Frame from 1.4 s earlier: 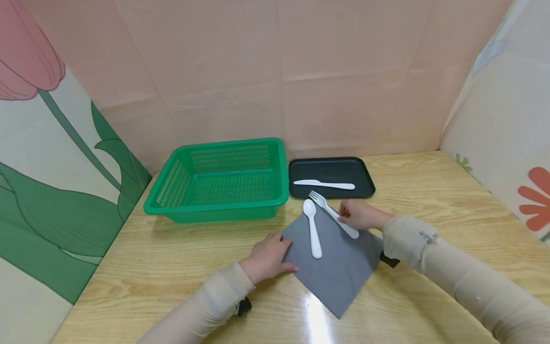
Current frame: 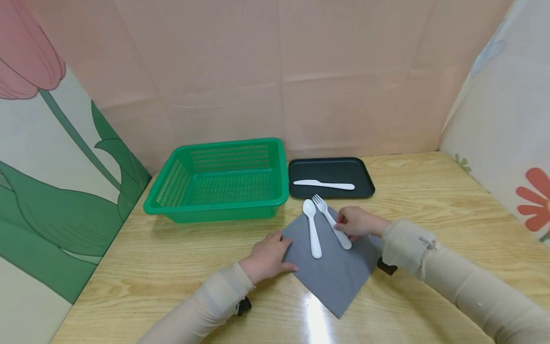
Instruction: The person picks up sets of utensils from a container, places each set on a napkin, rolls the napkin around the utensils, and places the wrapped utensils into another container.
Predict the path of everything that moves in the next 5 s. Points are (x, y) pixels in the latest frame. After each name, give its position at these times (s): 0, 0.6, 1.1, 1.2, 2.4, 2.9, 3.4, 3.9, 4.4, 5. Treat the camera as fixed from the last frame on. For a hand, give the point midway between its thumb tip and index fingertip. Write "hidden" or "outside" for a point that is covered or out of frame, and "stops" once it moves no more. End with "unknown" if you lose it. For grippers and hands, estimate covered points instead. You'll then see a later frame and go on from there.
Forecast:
right hand: (346, 228) (344, 231) (341, 233) (340, 233) (336, 236) stops

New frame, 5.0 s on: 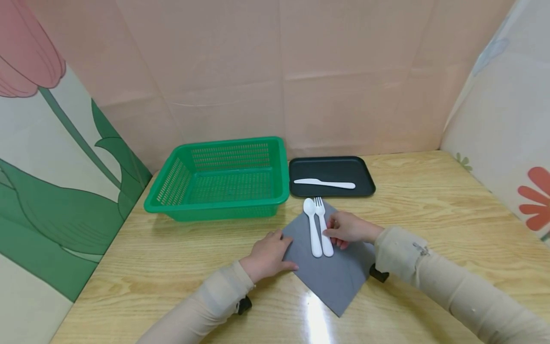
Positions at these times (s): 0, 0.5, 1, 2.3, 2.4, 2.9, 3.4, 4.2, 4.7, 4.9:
right hand: (336, 234) (336, 234) (336, 233) (339, 228) (339, 226) (344, 216) (350, 206) (354, 196) (356, 192) (356, 189)

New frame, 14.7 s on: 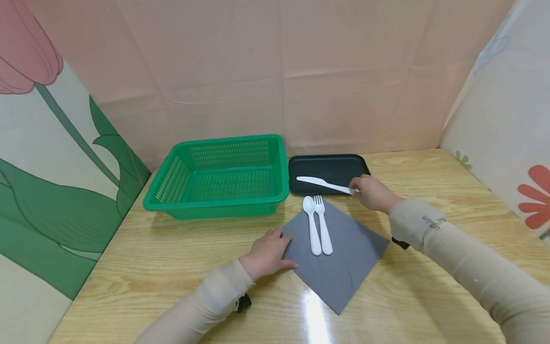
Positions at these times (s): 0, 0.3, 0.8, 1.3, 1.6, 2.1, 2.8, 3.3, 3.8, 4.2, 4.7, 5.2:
white plastic knife: (330, 185) (330, 187) (331, 188) (331, 189) (331, 191) (331, 193) (332, 195) (332, 197) (333, 200) (332, 203) stops
right hand: (362, 193) (362, 194) (363, 196) (363, 198) (363, 200) (362, 203) (363, 206) (364, 211) (364, 215) (363, 218) (362, 222) (361, 225)

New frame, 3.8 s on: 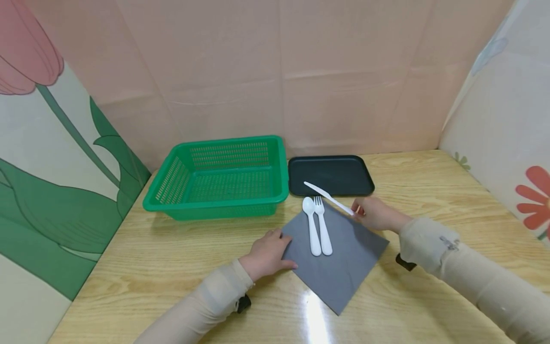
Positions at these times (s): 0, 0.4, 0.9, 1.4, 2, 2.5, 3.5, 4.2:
white plastic knife: (333, 201) (332, 203) (332, 206) (333, 207) (334, 210) (334, 212) stops
right hand: (364, 216) (362, 219) (361, 222) (360, 225) (360, 228) (361, 230) (359, 234) (358, 237)

